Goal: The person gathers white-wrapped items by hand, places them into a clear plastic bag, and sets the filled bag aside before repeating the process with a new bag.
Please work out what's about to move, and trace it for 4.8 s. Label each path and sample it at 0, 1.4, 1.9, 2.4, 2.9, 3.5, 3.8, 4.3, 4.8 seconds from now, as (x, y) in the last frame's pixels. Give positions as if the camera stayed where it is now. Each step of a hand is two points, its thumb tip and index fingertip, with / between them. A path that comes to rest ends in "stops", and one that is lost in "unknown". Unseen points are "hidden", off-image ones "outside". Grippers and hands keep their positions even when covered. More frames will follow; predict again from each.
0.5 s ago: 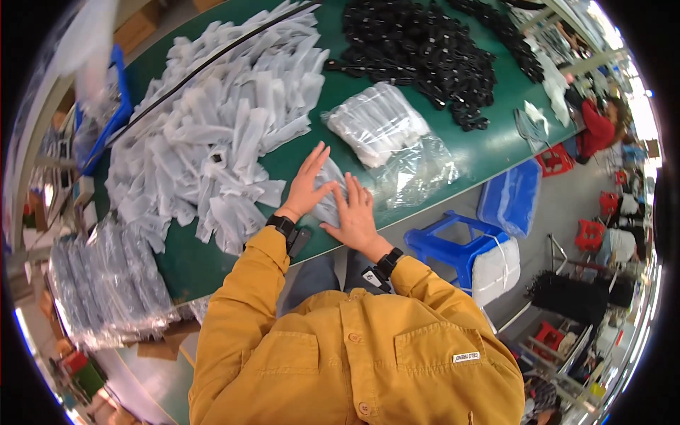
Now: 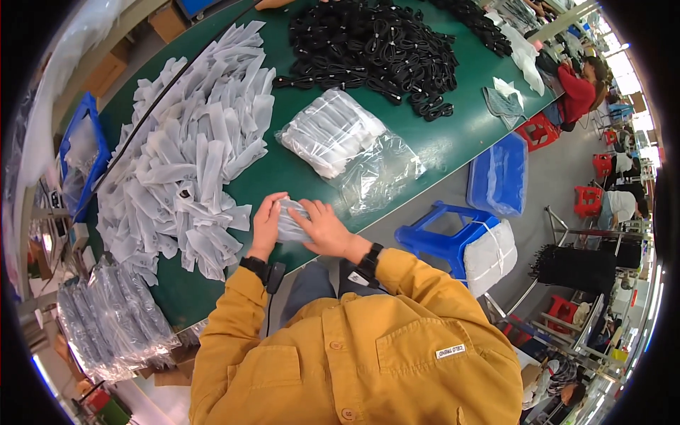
bunch of white-wrapped cables: (293, 220) (377, 169) (355, 159) (356, 146) (354, 137) (350, 131) (350, 128) (352, 126) (358, 125)
clear plastic bag of wrapped cables: (347, 148) (342, 144) (332, 146) (332, 144) (329, 155) (333, 156) (336, 157) stops
left hand: (282, 207)/(285, 199) (361, 171)/(362, 167) (376, 191)/(377, 186) (384, 191)/(384, 186) (312, 99)/(298, 89) (319, 100)/(308, 95) (319, 100)/(303, 96) (316, 99)/(313, 98) (317, 92)/(308, 97)
right hand: (309, 242)/(293, 210) (373, 193)/(382, 166) (360, 183)/(373, 150) (355, 164)/(368, 128) (353, 150)/(358, 126) (350, 143)/(355, 118) (351, 143)/(354, 115) (349, 141)/(355, 114) (352, 154)/(360, 118)

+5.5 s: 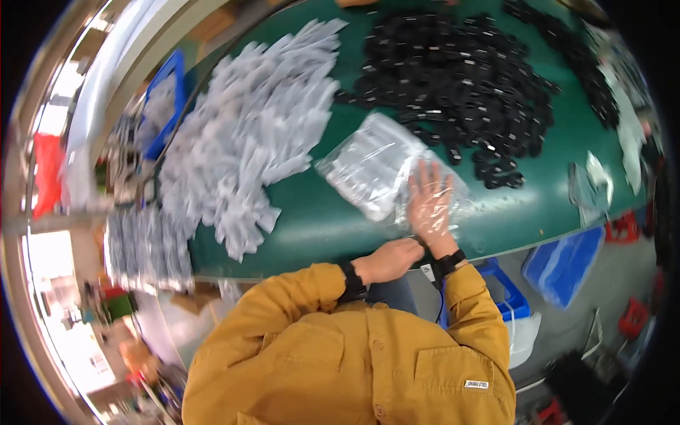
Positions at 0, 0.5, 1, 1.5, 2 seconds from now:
clear plastic bag of wrapped cables: (388, 174) (405, 173) (385, 180) stops
single white-wrapped cable: hidden hidden hidden (281, 233) (301, 234)
left hand: (414, 257)/(415, 253) (255, 236)/(237, 232) (282, 240)/(268, 233) (266, 232)/(264, 229) (258, 236)/(254, 235)
right hand: (411, 198)/(414, 173) (445, 227)/(449, 201) (298, 240)/(295, 232) (293, 242)/(287, 228) (311, 253)/(313, 241)

